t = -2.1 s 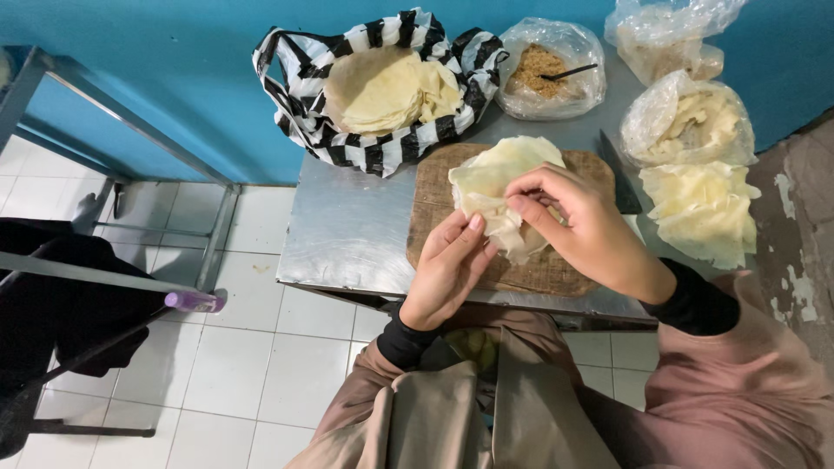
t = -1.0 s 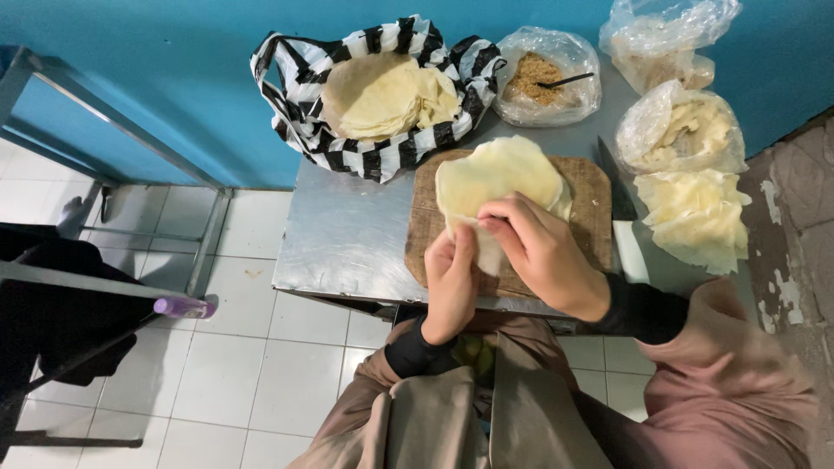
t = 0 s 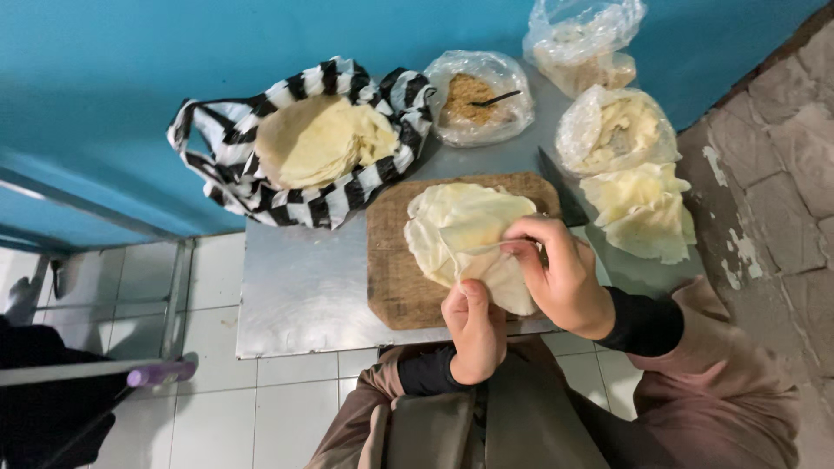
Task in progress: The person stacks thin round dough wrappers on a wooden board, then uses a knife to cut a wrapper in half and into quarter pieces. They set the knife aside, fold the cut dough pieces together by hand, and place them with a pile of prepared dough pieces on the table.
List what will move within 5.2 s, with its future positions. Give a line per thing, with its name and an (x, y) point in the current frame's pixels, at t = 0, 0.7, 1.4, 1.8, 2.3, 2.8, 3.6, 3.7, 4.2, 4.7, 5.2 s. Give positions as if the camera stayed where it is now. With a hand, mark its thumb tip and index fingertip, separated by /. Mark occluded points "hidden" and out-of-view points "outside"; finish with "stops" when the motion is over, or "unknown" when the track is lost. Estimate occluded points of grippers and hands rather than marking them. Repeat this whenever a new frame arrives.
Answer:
thin round dough wrapper: (490, 258) (509, 236) (502, 228) (504, 226) (507, 242) (500, 276) (532, 231) (535, 228) (527, 231) (531, 221) (563, 198)
left hand: (466, 286)/(489, 279) (466, 258)/(498, 231) (501, 269)/(501, 256) (520, 275)/(510, 244) (470, 265)/(477, 220) (492, 274)/(487, 270) (453, 265)/(459, 265) (453, 268)/(459, 266) (480, 280)/(498, 243) (473, 269)/(484, 240) (472, 286)/(487, 257)
right hand: (512, 238)/(517, 222) (533, 221)/(526, 211) (532, 205)/(529, 204) (538, 201)/(538, 187) (519, 225)/(512, 217) (500, 281)/(516, 266) (541, 197)/(551, 192) (546, 193)/(553, 188) (518, 206)/(531, 196) (526, 182)/(533, 172) (568, 143)/(577, 133)

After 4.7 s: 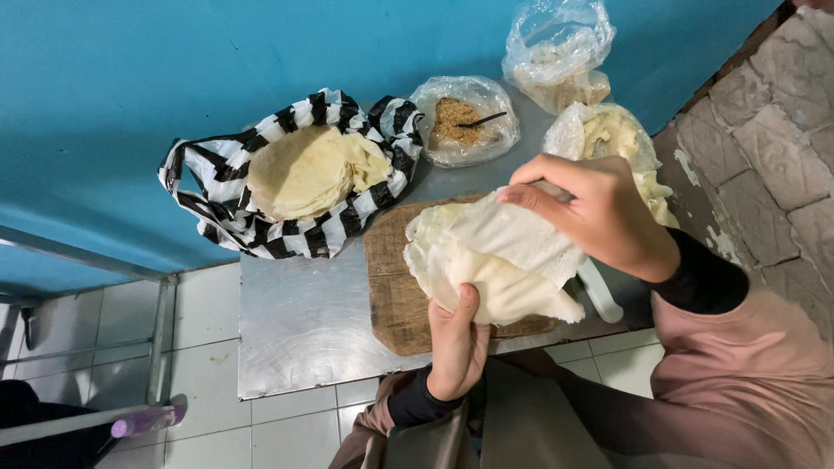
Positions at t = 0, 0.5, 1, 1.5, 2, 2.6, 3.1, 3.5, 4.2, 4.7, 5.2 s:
thin round dough wrapper: (519, 237) (546, 214) (556, 172) (479, 183) (458, 174) (444, 243) (447, 246) (444, 257) stops
thin round dough wrapper: (500, 287) (499, 283) (434, 328) (310, 334) (315, 332) (337, 332) (338, 331) (367, 300) (414, 254) (408, 245) (441, 233)
left hand: (464, 286)/(472, 256) (465, 302)/(477, 272) (401, 338)/(412, 324) (292, 352)/(287, 324) (299, 344)/(295, 319) (322, 342)/(319, 318) (321, 341)/(318, 319) (335, 318)/(346, 300) (382, 283)/(404, 248) (398, 274)/(409, 243) (444, 267)/(442, 243)
right hand: (507, 199)/(513, 188) (543, 160)/(550, 150) (571, 113)/(584, 104) (479, 155)/(480, 146) (462, 160)/(470, 149) (455, 266)/(446, 259) (454, 310)/(455, 267) (470, 277)/(441, 236) (464, 301)/(452, 287) (461, 257)/(458, 246) (473, 216)/(466, 214)

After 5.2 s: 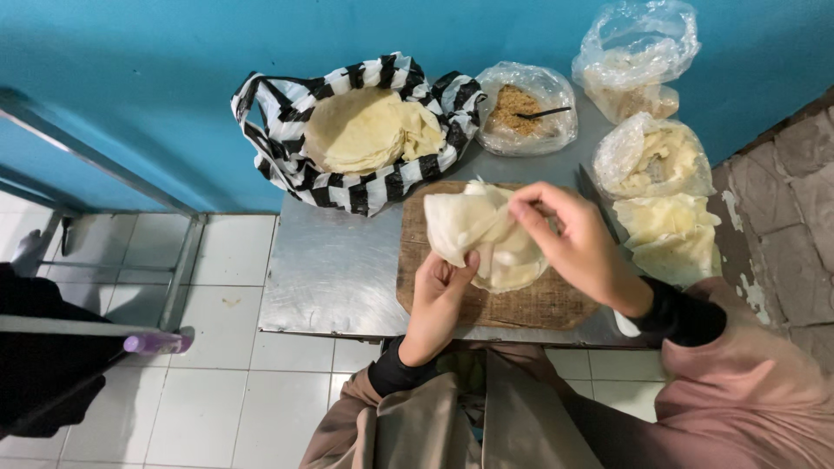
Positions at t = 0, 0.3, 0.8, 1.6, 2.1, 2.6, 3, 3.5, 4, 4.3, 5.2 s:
thin round dough wrapper: (480, 224) (533, 229) (556, 208) (570, 202) (539, 201) (494, 244) (496, 236) (492, 238) (493, 246) stops
thin round dough wrapper: hidden (487, 260) (487, 282) (371, 286) (385, 292) (385, 294) (387, 295) (381, 289) (440, 280) (488, 275) (497, 200)
left hand: (475, 258)/(478, 235) (483, 277)/(491, 247) (463, 307)/(475, 280) (338, 301)/(355, 283) (353, 305)/(373, 283) (353, 307)/(371, 286) (352, 309)/(373, 289) (354, 302)/(377, 281) (408, 281)/(429, 268) (451, 265)/(478, 259) (467, 210)/(470, 196)
right hand: (517, 213)/(508, 211) (535, 179)/(528, 185) (557, 146)/(560, 142) (552, 177)/(543, 169) (560, 180)/(545, 172) (506, 212)/(503, 203) (503, 215)/(502, 204) (505, 271)/(481, 257) (508, 250)/(479, 244) (517, 252)/(498, 250) (534, 212)/(530, 201)

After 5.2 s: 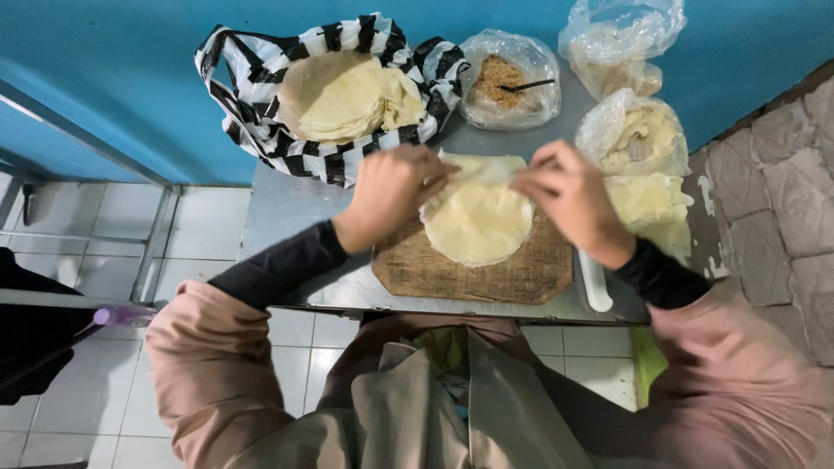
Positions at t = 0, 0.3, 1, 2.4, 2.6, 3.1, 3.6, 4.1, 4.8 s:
white-handled kitchen knife: (589, 255) (589, 255) (589, 255) (593, 226) (590, 232) (581, 225) (541, 220) (544, 224) (548, 233)
thin round dough wrapper: (480, 175) (482, 186) (480, 204) (488, 217) stops
left hand: (450, 186)/(454, 171) (439, 208)/(446, 194) (434, 238)/(443, 225) (478, 248)/(494, 197) (476, 252)/(483, 187) (468, 260)/(461, 153) (463, 269)/(455, 160) (462, 276)/(456, 169) (478, 279)/(474, 184)
right hand: (516, 188)/(513, 178) (522, 221)/(503, 205) (519, 251)/(502, 234) (581, 274)/(601, 226) (587, 278)/(603, 236) (601, 267)/(601, 237) (572, 264)/(556, 238) (577, 265)/(552, 242) (561, 277)/(569, 262)

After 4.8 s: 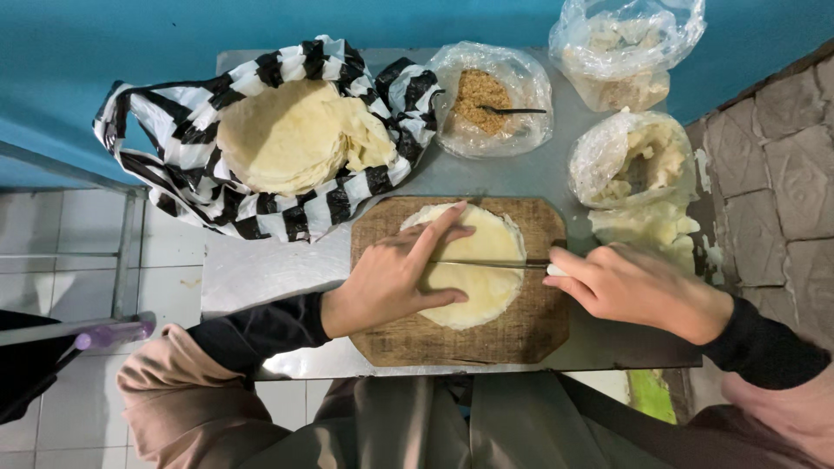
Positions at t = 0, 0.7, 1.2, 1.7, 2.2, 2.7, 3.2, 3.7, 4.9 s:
white-handled kitchen knife: (537, 266) (553, 270) (571, 264) (614, 276) (596, 251) (586, 268) (606, 286) (599, 270) (635, 280)
right hand: (552, 285)/(560, 266) (576, 286)/(585, 268) (594, 281)/(584, 247) (642, 299)/(655, 276) (598, 274)/(574, 243) (586, 265)/(517, 258) (605, 280)/(531, 258) (604, 270)/(540, 256) (640, 279)/(568, 260)

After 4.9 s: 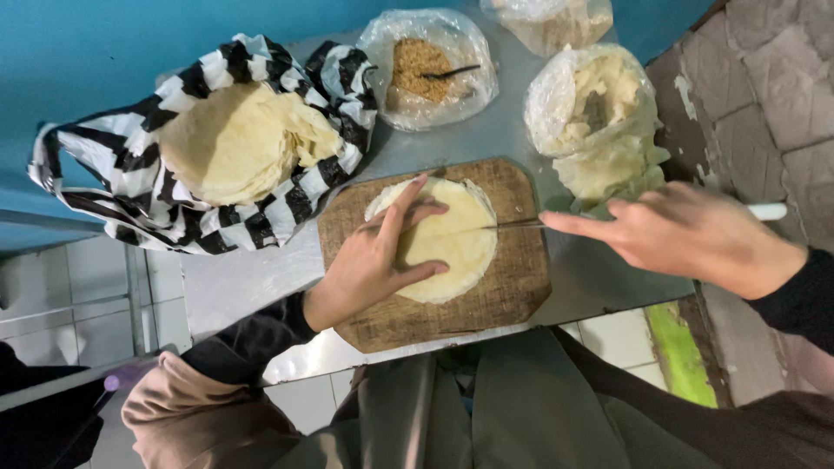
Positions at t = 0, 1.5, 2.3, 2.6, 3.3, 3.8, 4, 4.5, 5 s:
white-handled kitchen knife: (620, 219) (565, 210) (575, 219) (553, 221) (577, 216) (628, 231) (617, 211) (565, 208) (650, 231)
right hand: (625, 217)/(550, 213) (561, 219)/(535, 211) (576, 223)/(537, 212) (559, 218)/(540, 218) (576, 227)/(539, 218) (623, 234)/(570, 204) (607, 239)/(549, 201) (555, 218)/(528, 205) (648, 261)/(604, 221)

